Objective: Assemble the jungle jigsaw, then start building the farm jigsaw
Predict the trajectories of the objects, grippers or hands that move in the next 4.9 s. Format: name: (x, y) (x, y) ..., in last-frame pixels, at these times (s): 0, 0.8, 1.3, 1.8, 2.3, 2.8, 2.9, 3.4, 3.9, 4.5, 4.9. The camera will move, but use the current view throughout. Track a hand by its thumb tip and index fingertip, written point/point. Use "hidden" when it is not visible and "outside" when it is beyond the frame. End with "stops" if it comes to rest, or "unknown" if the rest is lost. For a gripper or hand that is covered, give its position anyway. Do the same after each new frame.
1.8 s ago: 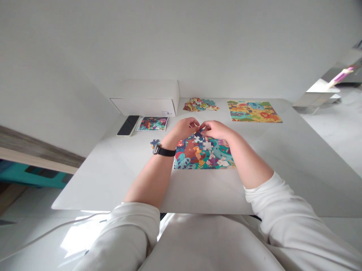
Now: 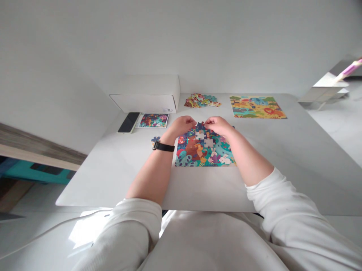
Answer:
dark blue jigsaw piece: (200, 126) (201, 124) (201, 125) (201, 121) (207, 126) (210, 133) (210, 134) (207, 136) stops
left hand: (195, 124)/(195, 126) (195, 129)/(196, 128) (194, 129)/(195, 128) (194, 123)/(196, 123) (199, 127)/(202, 126) (203, 134)/(205, 136) (204, 135)/(205, 138) (202, 136)/(203, 137) (202, 139)/(200, 141) (204, 140)/(199, 141) (204, 144)/(199, 142)
right hand: (203, 127)/(203, 127) (204, 123)/(203, 125) (204, 124)/(204, 126) (204, 120)/(204, 122) (209, 127)/(210, 129) (211, 133)/(212, 133) (211, 133)/(211, 134) (210, 139)/(210, 139) stops

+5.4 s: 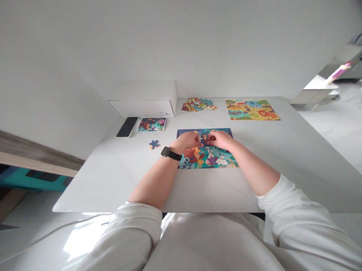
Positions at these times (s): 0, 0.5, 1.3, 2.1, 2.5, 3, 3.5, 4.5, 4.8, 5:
blue and orange jigsaw piece: (154, 144) (154, 144) (154, 144) (155, 144) (155, 144) (184, 126) (197, 128) (198, 128) (196, 132) (195, 133)
left hand: (201, 145)/(197, 144) (200, 139)/(198, 141) (150, 134)/(150, 130) (152, 149)/(155, 141) (153, 148)/(155, 141) (184, 125)/(183, 118) (197, 123)/(196, 121) (193, 128)/(193, 129) (194, 129)/(191, 132) (194, 132)/(191, 135)
right hand: (208, 144)/(209, 142) (205, 140)/(209, 142) (206, 134)/(207, 137) (202, 137)/(204, 141) (202, 138)/(204, 141) (201, 121)/(202, 121) (199, 126)/(199, 124) (201, 127)/(201, 124) (199, 131)/(199, 130) (198, 135)/(199, 134)

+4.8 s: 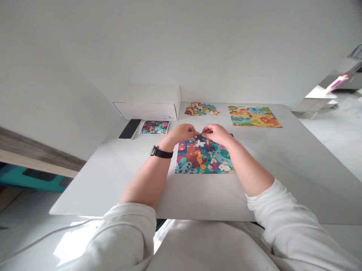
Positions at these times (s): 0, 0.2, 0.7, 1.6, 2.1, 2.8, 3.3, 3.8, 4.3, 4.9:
dark blue jungle jigsaw puzzle: (206, 152) (206, 152) (206, 152) (206, 152) (206, 152) (207, 152) (211, 152) (251, 149) (268, 141) (270, 137)
left hand: (197, 133)/(194, 137) (196, 137)/(193, 140) (196, 139)/(193, 142) (196, 140)/(192, 138) (195, 137)/(194, 132) (184, 153)/(186, 141) (177, 171)/(182, 151) (217, 165)/(220, 149) (238, 157)/(237, 143) (242, 153)/(241, 140)
right hand: (202, 136)/(202, 135) (201, 139)/(202, 139) (201, 141)/(202, 140) (201, 143)/(201, 140) (202, 141)/(202, 139) (227, 154)/(223, 146) (232, 172)/(232, 154) (272, 168)/(270, 156) (289, 158)/(287, 151) (292, 153)/(290, 148)

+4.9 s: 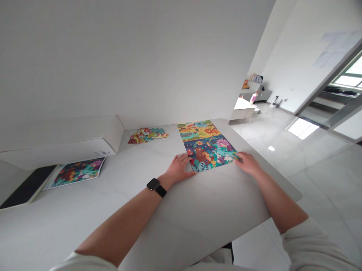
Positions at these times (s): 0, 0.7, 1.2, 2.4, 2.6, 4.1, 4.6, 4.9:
folding puzzle reference picture sheet: (77, 172) (77, 172) (77, 172) (77, 172) (78, 173) (47, 194) (61, 225) (62, 211)
left hand: (195, 173)/(192, 160) (185, 149)/(184, 141) (191, 148)/(191, 141) (111, 165)/(107, 162) (103, 171)/(94, 167) (31, 213)/(36, 217) (69, 269)/(76, 264) (69, 254)/(82, 244)
right hand: (235, 160)/(233, 155) (235, 161)/(234, 155) (240, 159)/(240, 155) (212, 156)/(207, 151) (175, 165)/(170, 162) (106, 196)/(107, 179) (111, 199)/(100, 194) (108, 198)/(103, 192)

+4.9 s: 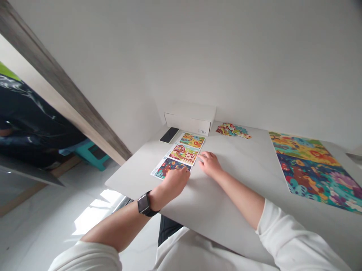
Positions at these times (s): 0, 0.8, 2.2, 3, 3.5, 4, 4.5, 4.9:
folding puzzle reference picture sheet: (183, 154) (181, 153) hidden (178, 148) stops
right hand: (200, 161)/(197, 155) (194, 164)/(191, 156) (251, 145)/(249, 140) (243, 146)/(241, 142) (247, 146)/(245, 142) (244, 147)/(243, 143) (244, 147)/(242, 142) (239, 144)/(238, 140)

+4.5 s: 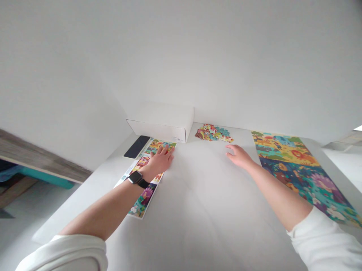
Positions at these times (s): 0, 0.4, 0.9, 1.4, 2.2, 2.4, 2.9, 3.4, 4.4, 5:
pile of farm jigsaw pieces: (213, 133) (213, 133) (216, 133) (213, 134) (211, 153) (213, 157) (213, 159) (214, 157) (218, 162) (214, 164)
left hand: (171, 157)/(174, 149) (174, 151)/(175, 145) (208, 130)/(208, 126) (212, 129)/(210, 126) (212, 151)/(212, 144) (212, 154)/(213, 145) (209, 166)/(207, 150) (209, 164)/(208, 147) (209, 164)/(212, 163) (212, 162)/(213, 163)
right hand: (227, 153)/(224, 148) (222, 151)/(220, 145) (224, 134)/(225, 130) (216, 133)/(217, 130) (215, 155)/(215, 148) (217, 157)/(217, 149) (214, 165)/(219, 153) (222, 158)/(222, 150) (233, 151)/(229, 152) (233, 154)/(234, 154)

